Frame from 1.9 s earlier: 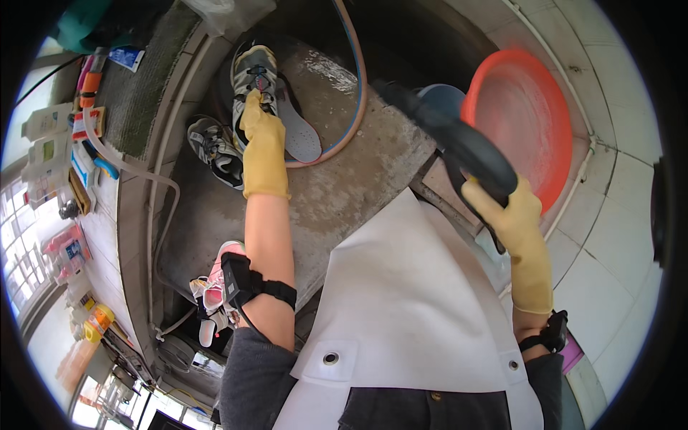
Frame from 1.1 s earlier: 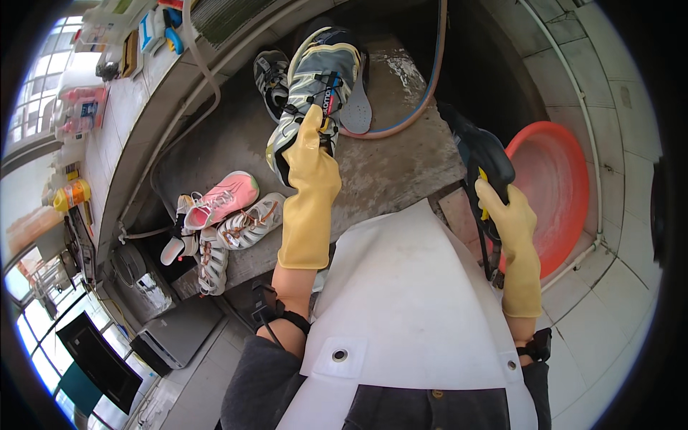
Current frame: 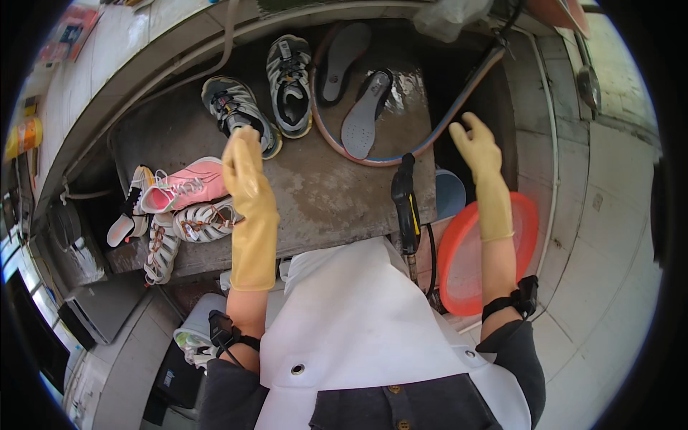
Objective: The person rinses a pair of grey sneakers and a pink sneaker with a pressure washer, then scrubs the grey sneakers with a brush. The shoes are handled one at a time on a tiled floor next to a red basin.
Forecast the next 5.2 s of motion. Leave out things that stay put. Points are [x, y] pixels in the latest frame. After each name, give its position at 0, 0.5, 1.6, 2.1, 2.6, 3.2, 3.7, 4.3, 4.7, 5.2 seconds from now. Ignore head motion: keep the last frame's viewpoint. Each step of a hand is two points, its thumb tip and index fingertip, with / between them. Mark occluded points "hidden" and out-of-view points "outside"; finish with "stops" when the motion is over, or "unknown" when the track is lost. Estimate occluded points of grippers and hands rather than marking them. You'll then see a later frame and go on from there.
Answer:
grey insole with red and black underside: [365, 114] [365, 114] [377, 94] [438, 161] [389, 124] [339, 176] [331, 152] [350, 153] [325, 150] [351, 149]
orange and blue hose: [389, 162] [389, 162] [389, 162] [390, 164] [364, 182] [360, 225] [360, 219] [335, 208] [334, 208] [338, 222]
left hand: [236, 143]/[240, 131] [315, 188]/[307, 172] [323, 129]/[318, 121] [345, 125]/[324, 114] [342, 157]/[352, 184] [269, 185]/[269, 173] [301, 88]/[290, 71] [241, 113]/[237, 105] [285, 150]/[271, 127] [288, 151]/[282, 109]
right hand: [454, 125]/[466, 120] [485, 38]/[512, 50] [392, 101]/[399, 78] [424, 145]/[425, 142] [360, 123]/[359, 115] [314, 189]/[323, 180] [306, 161]/[312, 159] [320, 161]/[356, 145] [312, 168]/[340, 138] [331, 170]/[361, 148]

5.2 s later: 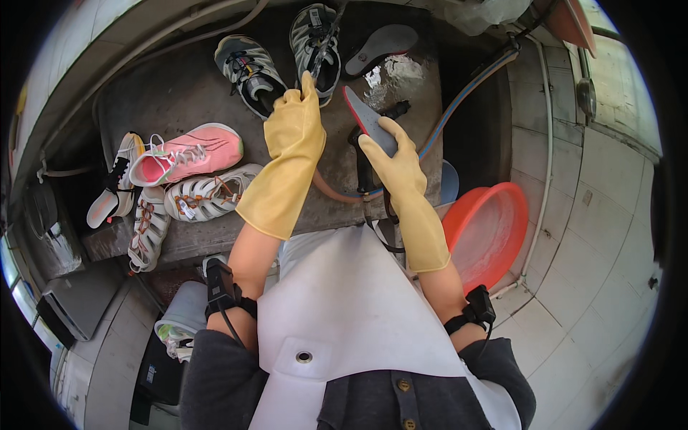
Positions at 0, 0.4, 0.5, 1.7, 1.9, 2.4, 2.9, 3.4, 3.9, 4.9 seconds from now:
grey insole with red and black underside: [372, 126] [372, 124] [372, 122] [322, 123] stops
grey insole with red and black underside: [381, 48] [381, 48] [381, 48] [387, 60] [405, 68] [386, 122] [366, 129] [356, 148] [372, 171] [381, 155]
orange and blue hose: [355, 200] [349, 210] [349, 210] [352, 207] [355, 205] [347, 211] [342, 199] [343, 198] [341, 206] [328, 178]
left hand: [306, 122]/[303, 77] [302, 142]/[299, 97] [301, 144]/[298, 99] [306, 147]/[305, 101] [301, 143]/[299, 99] [286, 162]/[262, 122] [269, 122]/[257, 108] [282, 146]/[262, 146] [284, 131]/[267, 143] [317, 62]/[314, 41]
right hand: [360, 143]/[385, 125] [364, 147]/[398, 111] [365, 145]/[401, 108] [379, 45]/[399, 43] [398, 57]/[398, 48] [380, 108]/[371, 89] [357, 119]/[356, 96] [347, 137]/[344, 114] [365, 160]/[362, 138] [385, 117]/[357, 114]

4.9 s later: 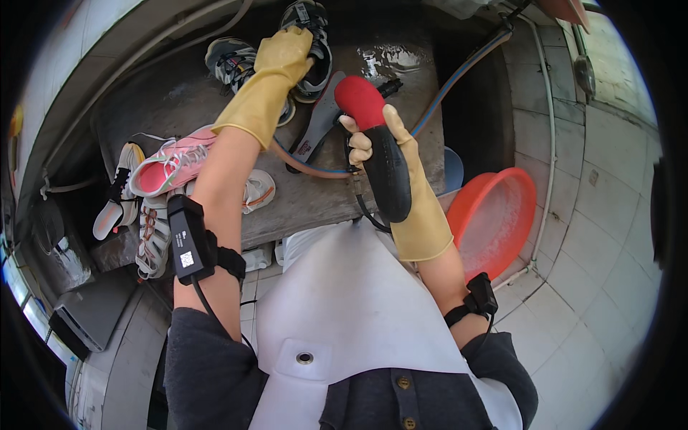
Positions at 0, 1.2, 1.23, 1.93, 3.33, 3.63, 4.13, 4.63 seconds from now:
grey insole with red and black underside: [378, 145] [322, 76] [321, 74] [319, 89] [326, 66] [326, 59] [323, 64] [314, 68]
left hand: [310, 58]/[305, 37] [294, 46]/[319, 41] [294, 47]/[319, 41] [299, 49]/[321, 42] [311, 46]/[330, 40] [312, 46]/[330, 39] [312, 49]/[331, 43] [307, 49]/[323, 43]
right hand: [381, 107]/[353, 105] [331, 94]/[329, 82] [331, 92]/[329, 82] [297, 85]/[312, 57] [324, 66]/[334, 66] [320, 73]/[331, 64] [314, 60]/[325, 59] [300, 75]/[321, 62]

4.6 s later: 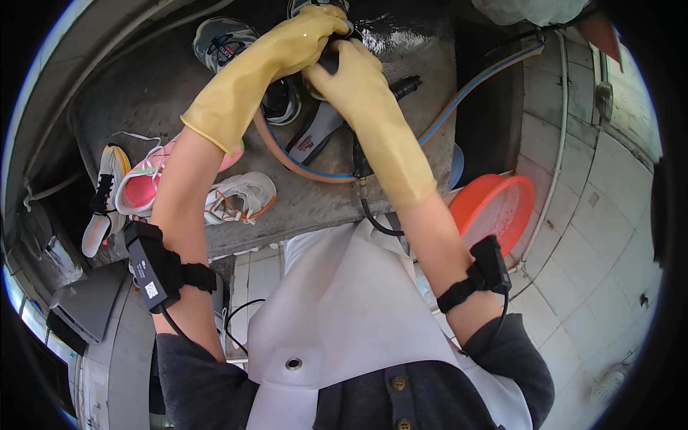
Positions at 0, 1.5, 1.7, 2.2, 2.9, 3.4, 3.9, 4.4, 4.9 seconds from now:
grey trail sneaker: [234, 52] [234, 52] [234, 52] [234, 52] [234, 52] [252, 65] [246, 62] [247, 59] [245, 56]
grey insole with red and black underside: [317, 131] [317, 131] [317, 131] [317, 131] [335, 108] [359, 121] [320, 117] [315, 108] [290, 98]
grey insole with red and black underside: [329, 58] [342, 46] [341, 43] [338, 54] hidden hidden hidden hidden hidden
left hand: [321, 33]/[341, 28] [325, 36]/[347, 34] [327, 38]/[350, 34] [330, 36]/[350, 29] [241, 95]/[225, 79] [276, 89]/[233, 68] [261, 83]/[250, 60] [251, 60]/[246, 55] [241, 73]/[255, 69]
right hand: [312, 66]/[337, 50] [321, 60]/[329, 56] [323, 54]/[329, 54] [309, 92]/[337, 73] [291, 120]/[332, 113] [333, 135]/[358, 102] [312, 134]/[322, 108] [325, 120]/[315, 98] [285, 112]/[292, 85]

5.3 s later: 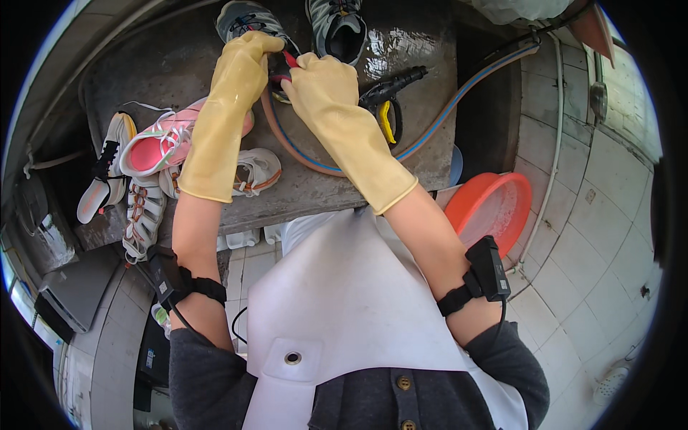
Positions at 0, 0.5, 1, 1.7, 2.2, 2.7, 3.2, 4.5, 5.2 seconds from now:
grey trail sneaker: [260, 38] [257, 35] [254, 41] [252, 42] [252, 45] [254, 45] [254, 46] [246, 31] [247, 32]
grey insole with red and black underside: [290, 69] [293, 89] [293, 80] [285, 72] [290, 76] [283, 65] [283, 62] [276, 64] hidden
right hand: [297, 85]/[296, 77] [277, 73]/[296, 74] [279, 113]/[307, 73] [286, 90]/[296, 87] [285, 111]/[302, 84] [295, 92]/[305, 88] [293, 88]/[288, 79] [271, 87]/[280, 70] [283, 76]/[281, 74]

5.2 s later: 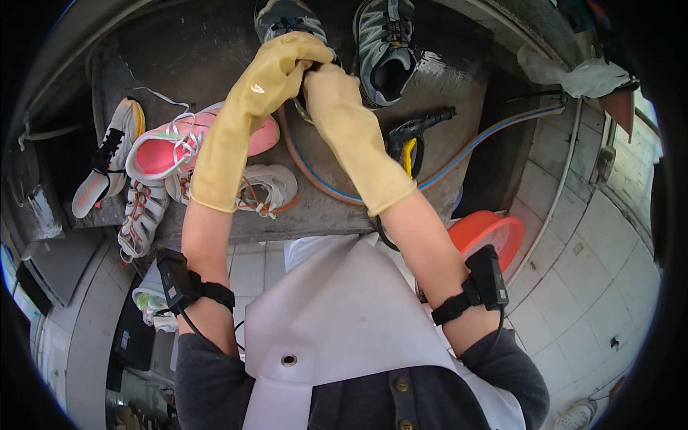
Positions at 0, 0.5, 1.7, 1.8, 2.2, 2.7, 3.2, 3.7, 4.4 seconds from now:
grey trail sneaker: [296, 43] [302, 47] [299, 50] [307, 51] [308, 68] [305, 62] [307, 57] [314, 62] [314, 52]
left hand: [302, 58]/[325, 53] [313, 62]/[332, 59] [307, 77]/[328, 72] [313, 74]/[333, 69] [303, 77]/[317, 69] [310, 82]/[323, 73] [313, 72]/[321, 60] [290, 119]/[288, 110] [310, 116]/[310, 97]
right hand: [314, 91]/[312, 87] [314, 89]/[317, 88] [306, 90]/[299, 75] [310, 102]/[302, 84] [332, 137]/[324, 119] [304, 99]/[303, 91] [309, 98]/[309, 86] [311, 99]/[316, 91] [310, 89]/[320, 92]

